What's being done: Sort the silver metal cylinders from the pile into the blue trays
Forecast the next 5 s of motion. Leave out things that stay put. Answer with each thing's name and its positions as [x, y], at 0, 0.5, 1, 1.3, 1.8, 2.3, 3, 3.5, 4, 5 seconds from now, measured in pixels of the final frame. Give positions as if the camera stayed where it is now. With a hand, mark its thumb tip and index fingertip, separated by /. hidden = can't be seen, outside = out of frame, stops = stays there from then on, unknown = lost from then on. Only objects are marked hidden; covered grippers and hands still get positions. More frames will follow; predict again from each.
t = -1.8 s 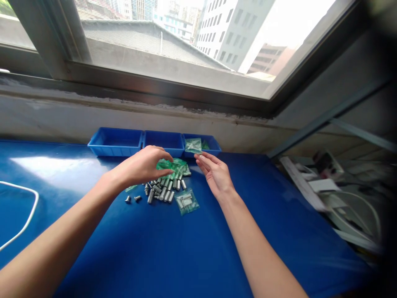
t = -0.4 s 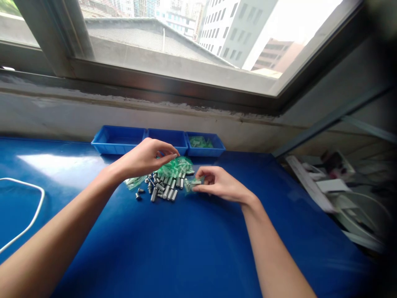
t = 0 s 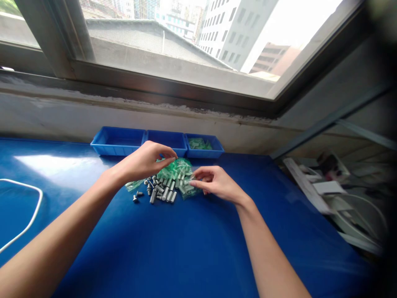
green plastic bag with small parts: [199, 144] [196, 143] [194, 143] [174, 150] [161, 149] [139, 147] [130, 161] [131, 161] [142, 163] [152, 173]
clear green bag of metal cylinders: [188, 186] [192, 202] stops
left hand: [176, 159]/[178, 161] [179, 163]/[183, 164] [182, 149]/[180, 147] [177, 162]/[179, 156] [160, 159]/[155, 155] [136, 155]/[140, 145] [128, 165]/[125, 165] [128, 163]/[125, 163] [141, 161]/[138, 160] [159, 169]/[164, 161]
right hand: [189, 184]/[192, 181] [196, 142]/[197, 136] [200, 137]/[203, 134] [184, 146]/[186, 143] [181, 143]/[180, 143] [156, 174]/[155, 174] [154, 183]/[157, 187] [157, 177]/[156, 182] [160, 175]/[163, 179] [166, 175]/[171, 170]

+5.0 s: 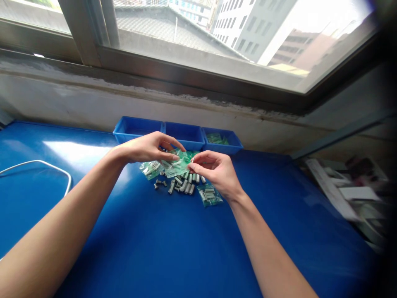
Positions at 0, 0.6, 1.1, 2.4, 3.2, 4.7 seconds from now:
green plastic bag with small parts: [178, 164] [178, 165] [178, 166] [180, 163] [213, 138] [220, 138]
clear green bag of metal cylinders: [210, 195] [210, 195] [210, 195] [210, 195] [210, 195] [208, 159]
left hand: [182, 161]/[184, 153] [181, 170]/[187, 154] [182, 170]/[189, 156] [180, 165]/[189, 151] [195, 146]/[193, 144] [203, 150]/[200, 145]
right hand: [188, 167]/[192, 163] [188, 166]/[187, 164] [189, 164]/[185, 163] [182, 169]/[183, 164] [217, 142]/[220, 143] [216, 157]/[215, 159]

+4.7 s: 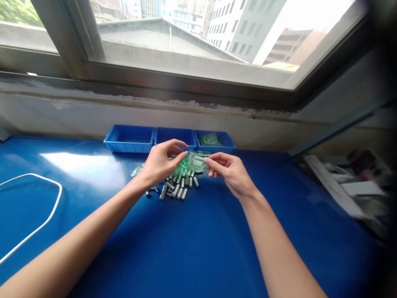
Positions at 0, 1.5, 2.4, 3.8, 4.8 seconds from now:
clear green bag of metal cylinders: [198, 161] [197, 157] [215, 140] hidden hidden
small green parts bag: hidden hidden [179, 166] [213, 136] [213, 139]
left hand: [191, 153]/[189, 148] [194, 156]/[189, 165] [183, 164]/[182, 157] [188, 155]/[188, 152] [191, 158]/[190, 156]
right hand: [204, 160]/[206, 161] [203, 158]/[201, 158] [214, 153]/[210, 155] [214, 147]/[215, 144] [197, 159]/[194, 158]

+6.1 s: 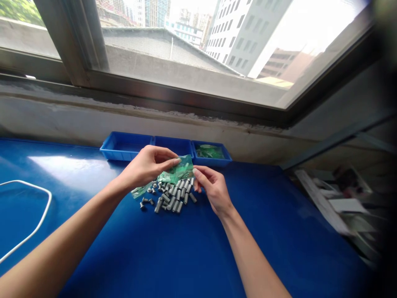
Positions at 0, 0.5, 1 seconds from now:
small green parts bag: [182, 168] [202, 156] [208, 151]
left hand: [183, 164]/[182, 163] [180, 167]/[178, 166] [171, 181]/[175, 171]
right hand: [192, 171]/[188, 168] [204, 162]/[205, 163] [208, 162]/[207, 160]

